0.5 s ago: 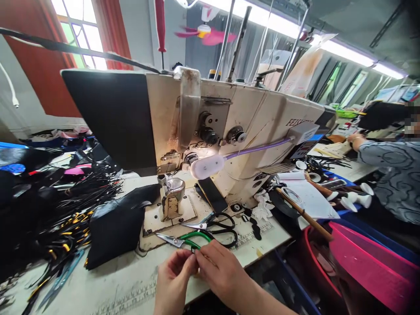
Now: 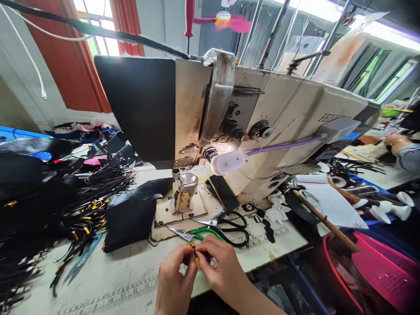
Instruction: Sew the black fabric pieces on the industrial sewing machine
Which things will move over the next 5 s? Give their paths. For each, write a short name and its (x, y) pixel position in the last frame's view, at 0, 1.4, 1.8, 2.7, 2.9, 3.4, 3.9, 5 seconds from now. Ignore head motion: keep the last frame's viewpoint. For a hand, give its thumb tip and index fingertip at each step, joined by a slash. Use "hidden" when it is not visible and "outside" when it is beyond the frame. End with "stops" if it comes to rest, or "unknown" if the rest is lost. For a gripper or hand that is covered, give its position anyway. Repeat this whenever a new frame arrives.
black fabric panel: (131, 219) (145, 219) (146, 243) (162, 254) (160, 259) (158, 271) (159, 269) (161, 266)
small black fabric strip: (195, 252) hidden hidden (145, 217) (138, 217) (149, 221) (142, 231) (149, 218)
left hand: (194, 255)/(197, 259) (124, 201)/(122, 198) (134, 235)/(131, 218) (161, 279)/(167, 240) (159, 256)/(164, 235) (166, 248)/(168, 238) (153, 250)/(154, 244) (161, 242)/(167, 223)

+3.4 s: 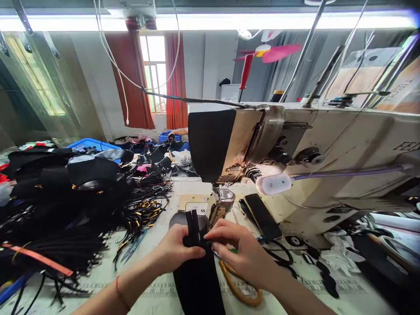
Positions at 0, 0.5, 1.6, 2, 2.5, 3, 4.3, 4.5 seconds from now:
black fabric panel: (197, 276) (192, 277) (196, 270) (201, 271) (203, 273) (204, 274) (209, 273) (209, 274)
small black fabric strip: (193, 225) (183, 234) (192, 223) (197, 222) (201, 222) (202, 223) stops
left hand: (207, 254)/(207, 246) (190, 256)/(190, 251) (201, 248)/(206, 232) (203, 246)/(209, 234) (206, 247)/(209, 235) (208, 249)/(208, 240) (209, 240)/(209, 243) (209, 241)/(207, 245)
right hand: (214, 246)/(203, 244) (206, 241)/(198, 243) (205, 224)/(200, 225) (207, 234)/(200, 232) (213, 234)/(201, 217) (209, 236)/(208, 231) (210, 238)/(212, 236) (209, 238)/(212, 236)

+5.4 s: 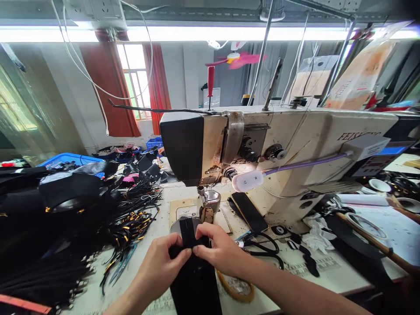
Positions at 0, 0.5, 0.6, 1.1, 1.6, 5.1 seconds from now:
black fabric panel: (195, 280) (192, 267) (192, 269) (199, 255) (199, 246) (218, 210)
small black fabric strip: (188, 232) (190, 218) (192, 219) (194, 211) (200, 209) hidden
left hand: (190, 249)/(185, 258) (193, 236)/(190, 245) (196, 237)/(192, 246) (207, 225)/(203, 232) (209, 225)/(203, 230) (202, 194)/(202, 197)
right hand: (196, 250)/(201, 247) (223, 284)/(199, 255) (218, 283)/(198, 258) (212, 261)/(205, 246) (223, 250)/(204, 238) (216, 211)/(208, 200)

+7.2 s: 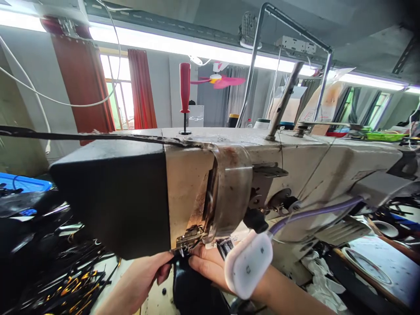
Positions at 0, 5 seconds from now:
black fabric panel: (196, 290) (157, 281)
left hand: (174, 250)/(160, 272) (143, 260)/(128, 263)
right hand: (199, 252)/(190, 253) (206, 261)/(189, 245)

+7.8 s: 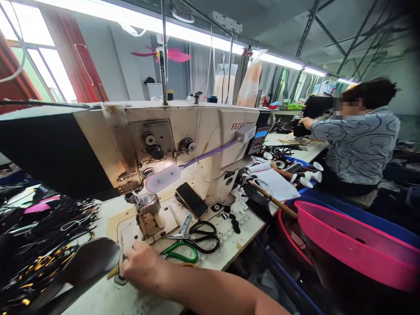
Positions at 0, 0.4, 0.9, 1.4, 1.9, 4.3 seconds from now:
black fabric panel: (85, 270) (95, 293) outside outside stops
small black fabric strip: hidden (94, 262) (94, 262) (77, 252) outside hidden
green and yellow scissors: (177, 254) (177, 254) (177, 254) (177, 254) (177, 254) (170, 260)

